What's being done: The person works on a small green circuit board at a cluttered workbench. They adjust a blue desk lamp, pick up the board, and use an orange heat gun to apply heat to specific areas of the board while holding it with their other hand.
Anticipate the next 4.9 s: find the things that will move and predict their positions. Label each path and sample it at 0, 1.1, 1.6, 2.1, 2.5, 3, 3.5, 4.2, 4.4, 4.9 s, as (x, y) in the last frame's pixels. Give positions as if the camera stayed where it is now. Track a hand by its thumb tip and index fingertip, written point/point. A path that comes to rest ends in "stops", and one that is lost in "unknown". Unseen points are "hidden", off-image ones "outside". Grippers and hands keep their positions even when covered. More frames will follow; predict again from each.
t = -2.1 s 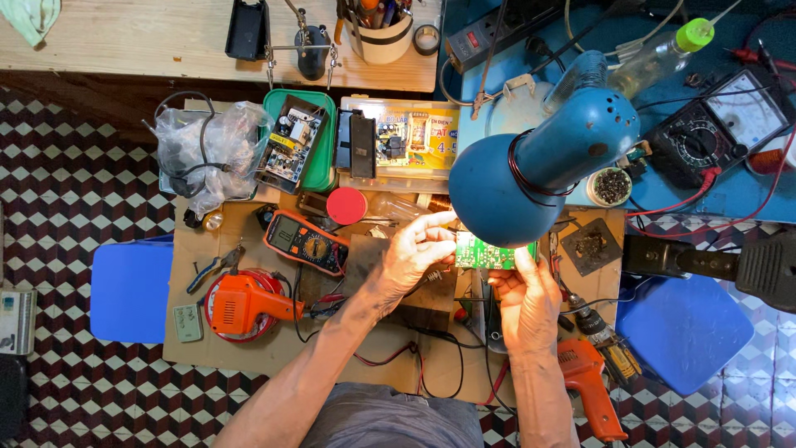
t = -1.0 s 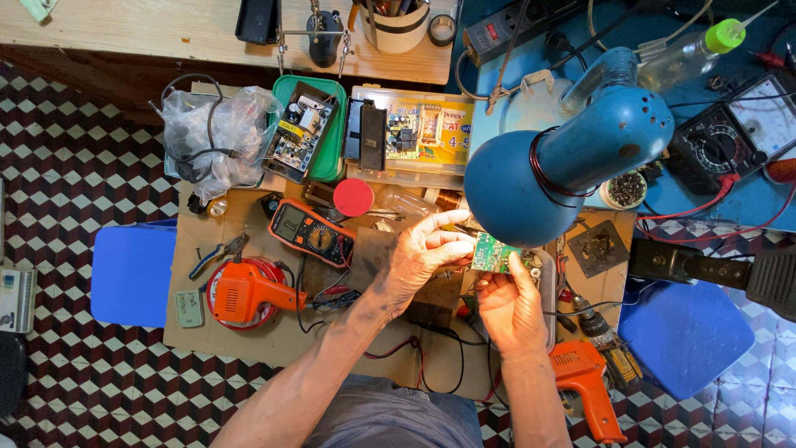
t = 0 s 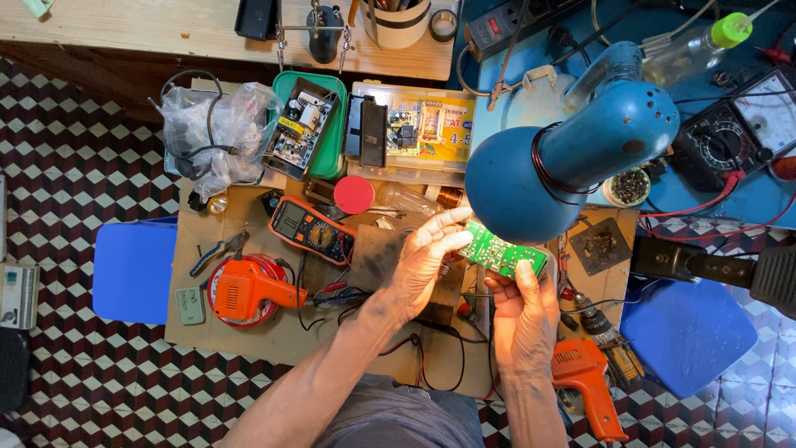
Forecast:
small green circuit board: (502, 253) (502, 256) (500, 259) (496, 262) (492, 264) (489, 267) (481, 272) (472, 280) stops
left hand: (465, 236)/(472, 212) (456, 242)/(468, 218) (461, 241)/(467, 222) (454, 246)/(462, 226) (451, 243)/(464, 233) (453, 251)/(460, 244) (449, 275)/(456, 259) (427, 279)/(432, 268) stops
right hand: (526, 267)/(524, 253) (530, 271)/(520, 260) (527, 273)/(518, 262) (523, 275)/(514, 263) (520, 277)/(510, 265) (515, 277)/(509, 264) (518, 280)/(511, 252) (489, 302)/(506, 257) stops

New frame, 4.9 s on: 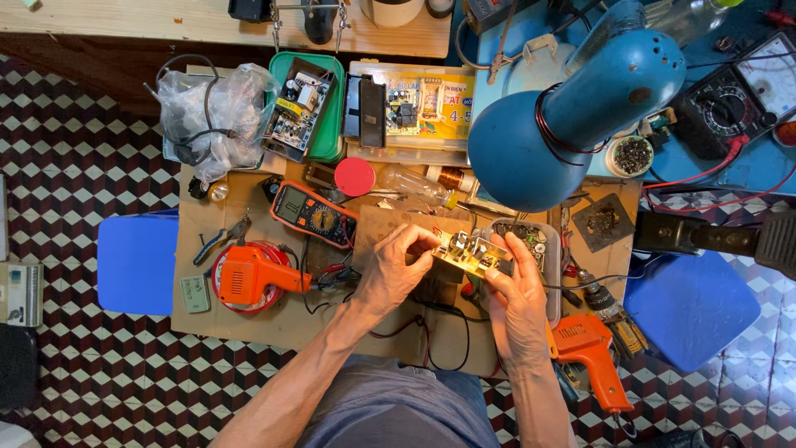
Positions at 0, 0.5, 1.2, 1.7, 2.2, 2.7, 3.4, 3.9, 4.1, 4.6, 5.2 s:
left hand: (429, 253)/(431, 242) (431, 251)/(433, 240) (424, 257)/(426, 235) (421, 260)/(420, 232) (423, 263)/(422, 233) (425, 268)/(426, 231) (427, 267)/(432, 239) (435, 251)/(432, 258) (430, 248)/(434, 258) (431, 249)/(435, 262) (428, 249)/(431, 268)
right hand: (492, 273)/(507, 233) (492, 269)/(506, 233) (487, 276)/(499, 234) (483, 279)/(499, 233) (485, 283)/(501, 234) (487, 286)/(499, 236) (490, 283)/(501, 236) (502, 251)/(493, 236) (500, 249)/(491, 237) (499, 252)/(487, 244) (498, 254)/(486, 246)

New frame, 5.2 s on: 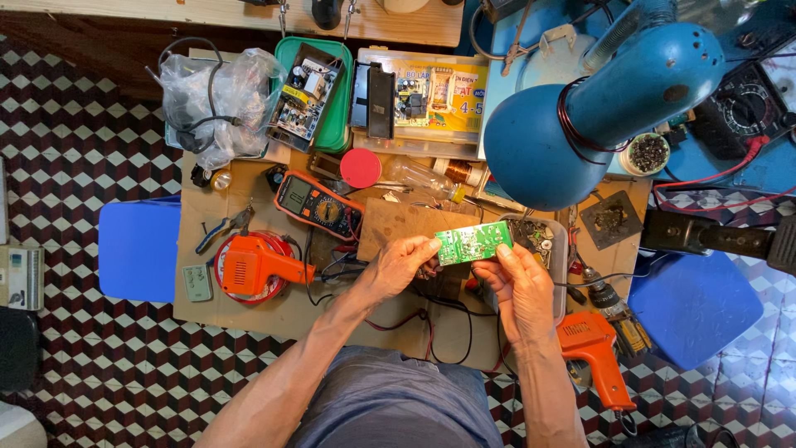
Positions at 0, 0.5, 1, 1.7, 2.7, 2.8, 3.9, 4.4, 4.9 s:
small green circuit board: (474, 243) (473, 243) (471, 244) (471, 245) (472, 245) (472, 246) (463, 258) (464, 255) (472, 256)
left hand: (435, 243)/(437, 262) (443, 259)/(436, 264) (441, 255)/(433, 266) (438, 253)/(434, 264) (441, 262)/(431, 265) (441, 262)/(432, 264) (423, 266)/(429, 250) (424, 275)/(425, 228) (463, 280)/(462, 235)
right hand: (506, 250)/(494, 241) (506, 251)/(495, 240) (505, 253)/(495, 242) (506, 256)/(496, 243) (486, 258)/(498, 231) (487, 258)/(498, 232) (486, 266)/(489, 228) (486, 265)/(493, 228) (480, 271)/(501, 226)

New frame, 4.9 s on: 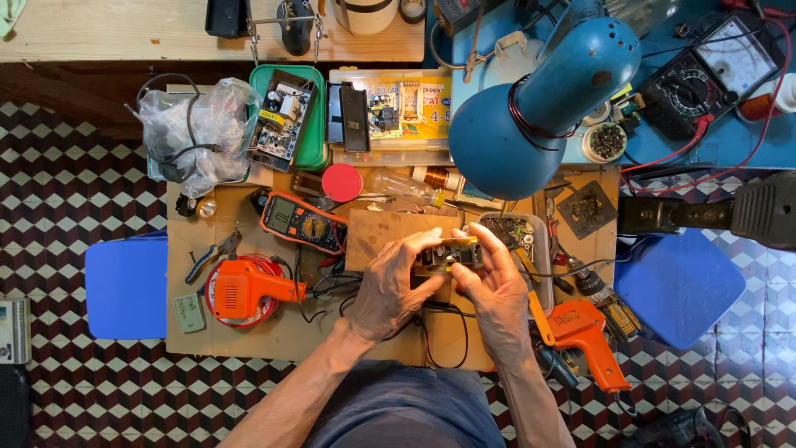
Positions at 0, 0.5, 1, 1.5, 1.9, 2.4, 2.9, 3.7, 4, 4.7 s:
right hand: (457, 269)/(474, 225) (456, 266)/(473, 224) (456, 262)/(471, 224) (462, 258)/(468, 227) (469, 254)/(466, 231) (471, 255)/(463, 234) (467, 259)/(461, 233) (453, 265)/(457, 237) (473, 257)/(461, 239) (474, 256)/(460, 242)

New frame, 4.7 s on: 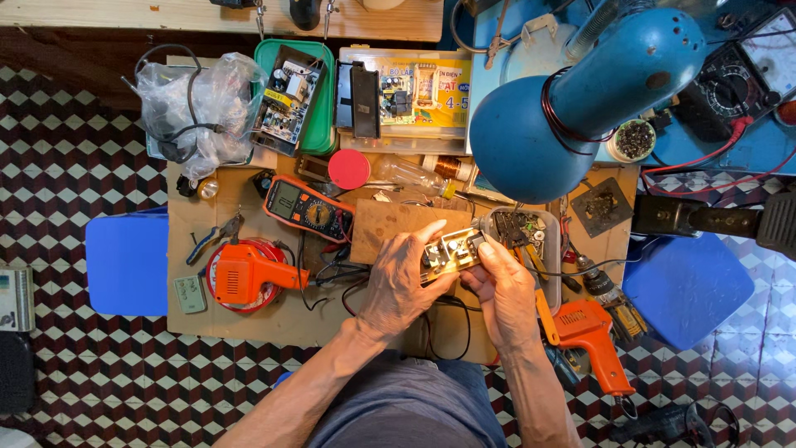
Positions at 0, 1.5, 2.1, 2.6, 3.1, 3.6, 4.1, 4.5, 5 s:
small green circuit board: (453, 253) (453, 250) (465, 249) (434, 221) (454, 226) (457, 224) (434, 215) (455, 235) (479, 262)
left hand: (453, 275)/(440, 221) (453, 272)/(436, 221) (441, 278)/(437, 243) (418, 229)/(417, 218) (415, 236)/(431, 225) (413, 231)/(431, 223) (390, 224)/(403, 213) (422, 261)/(431, 241) (449, 304)/(448, 269)
right hand: (490, 249)/(475, 234) (496, 248)/(482, 233) (500, 243)/(484, 237) (533, 302)/(519, 287) (552, 377)/(537, 365) (530, 365)/(522, 350) (569, 364)/(558, 345) (617, 341)/(604, 320) (486, 275)/(482, 240)

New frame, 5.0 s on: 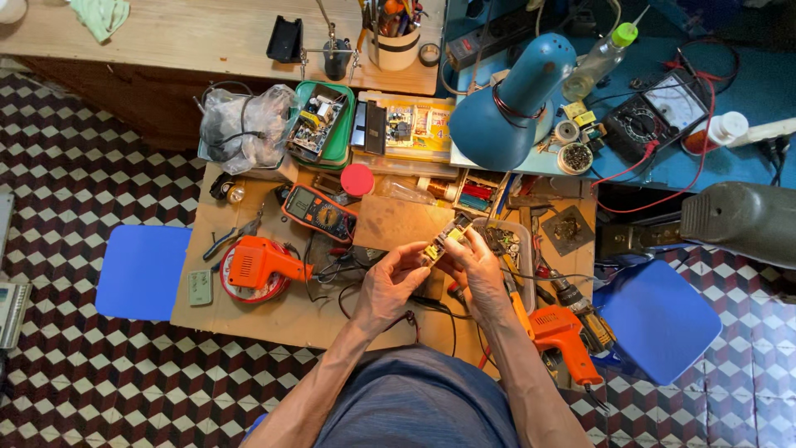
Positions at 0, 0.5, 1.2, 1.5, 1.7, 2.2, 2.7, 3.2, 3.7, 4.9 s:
left hand: (423, 271)/(424, 248) (404, 271)/(407, 254) (417, 253)/(422, 235) (416, 237)/(421, 227) (416, 230)/(424, 221) (423, 228)/(427, 226) (428, 225)/(429, 222) (435, 225)/(433, 221) (440, 222)/(437, 217) (417, 220)/(419, 216)
right hand: (451, 242)/(450, 227) (451, 251)/(456, 244) (462, 239)/(460, 240) (467, 247)/(461, 246) (466, 253)/(458, 248) (467, 256)/(458, 250) (467, 254)/(458, 250) (464, 252)/(451, 245) stops

